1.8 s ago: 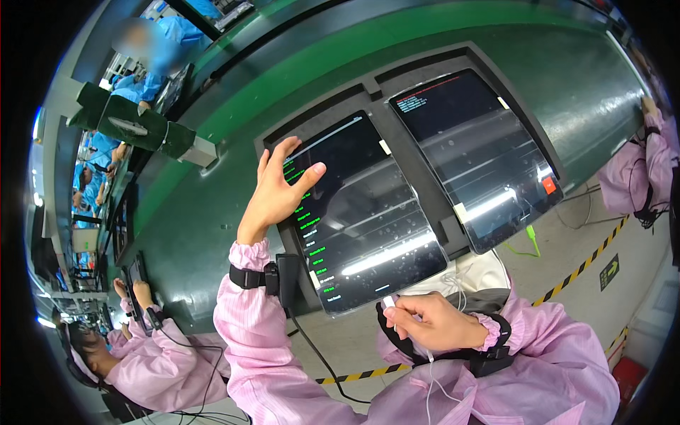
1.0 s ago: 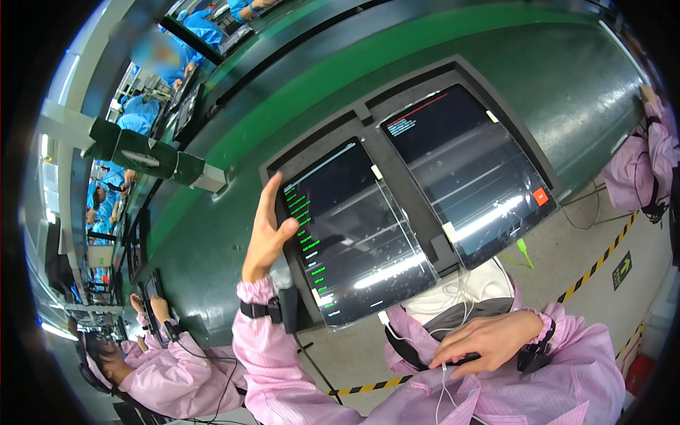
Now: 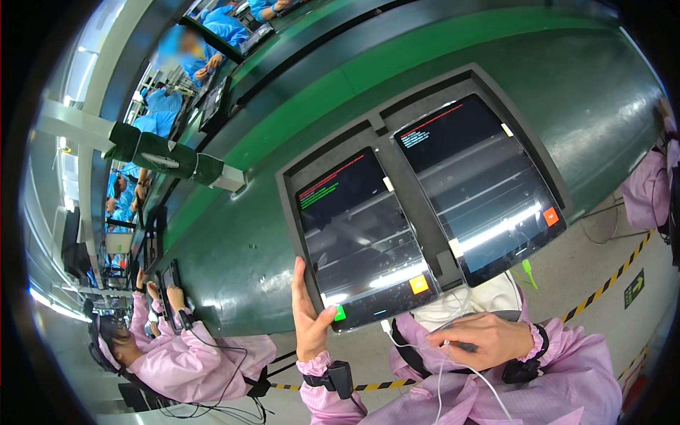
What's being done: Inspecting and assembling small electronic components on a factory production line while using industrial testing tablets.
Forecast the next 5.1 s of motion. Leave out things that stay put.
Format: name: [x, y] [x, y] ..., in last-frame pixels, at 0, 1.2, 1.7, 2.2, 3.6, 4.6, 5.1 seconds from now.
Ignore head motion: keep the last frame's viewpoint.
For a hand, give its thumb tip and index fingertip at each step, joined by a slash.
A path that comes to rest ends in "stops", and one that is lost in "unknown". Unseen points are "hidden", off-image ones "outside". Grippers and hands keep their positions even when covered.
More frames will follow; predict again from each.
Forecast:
black foam tray with two tablets: [421, 206] [421, 206] [421, 206] [421, 206] [421, 206] [422, 202] [284, 268]
white earphone cable with plug: [387, 327] [386, 325] [386, 325] [385, 324] [565, 267] [575, 181] [445, 249]
bright green cable: [529, 274] [529, 274] [529, 274] [529, 274] [529, 274] [567, 220] [449, 247]
left hand: [337, 309]/[302, 263] [314, 266]/[299, 242] [314, 270]/[299, 241] [320, 263]/[300, 240] [429, 305]/[380, 256] [297, 300]/[275, 295] [226, 335]/[240, 323]
right hand: [448, 347]/[433, 336] [392, 339]/[399, 337] [392, 338]/[401, 337] [392, 337]/[401, 336] [553, 268]/[551, 275] [569, 184]/[580, 204] [450, 253]/[460, 264]

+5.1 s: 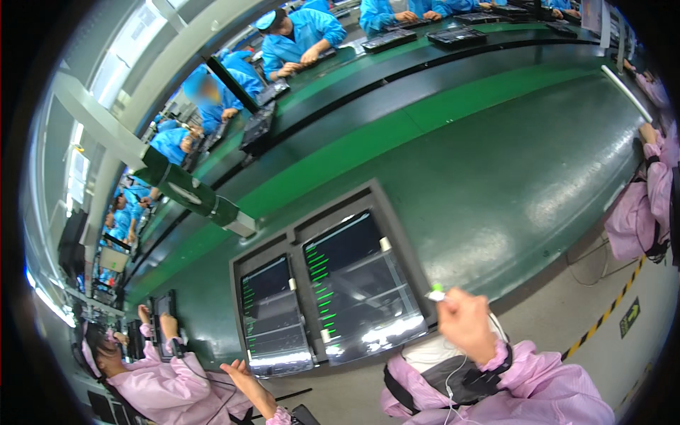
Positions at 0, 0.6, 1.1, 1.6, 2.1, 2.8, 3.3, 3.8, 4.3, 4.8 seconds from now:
black foam tray with two tablets: [312, 292] [160, 256] stops
white earphone cable with plug: [437, 295] [450, 257] [486, 244] [405, 198] [398, 213] [395, 215] [396, 217] [390, 217] [391, 217] [397, 217]
bright green cable: [440, 292] [459, 310] [497, 289] [451, 253] [481, 292] [482, 301] [484, 303] [478, 304] [479, 304] [484, 304]
left hand: [222, 367]/[236, 359] [401, 234]/[388, 225] [473, 215]/[471, 220] [385, 203]/[396, 205] [381, 208]/[393, 211] [385, 210]/[390, 211] [386, 210]/[390, 210] [381, 214]/[385, 210] [381, 214]/[386, 212] [388, 212]/[391, 212]
right hand: [441, 299]/[450, 308] [440, 265]/[449, 278] [478, 249]/[492, 264] [400, 202]/[415, 212] [401, 217]/[412, 220] stops

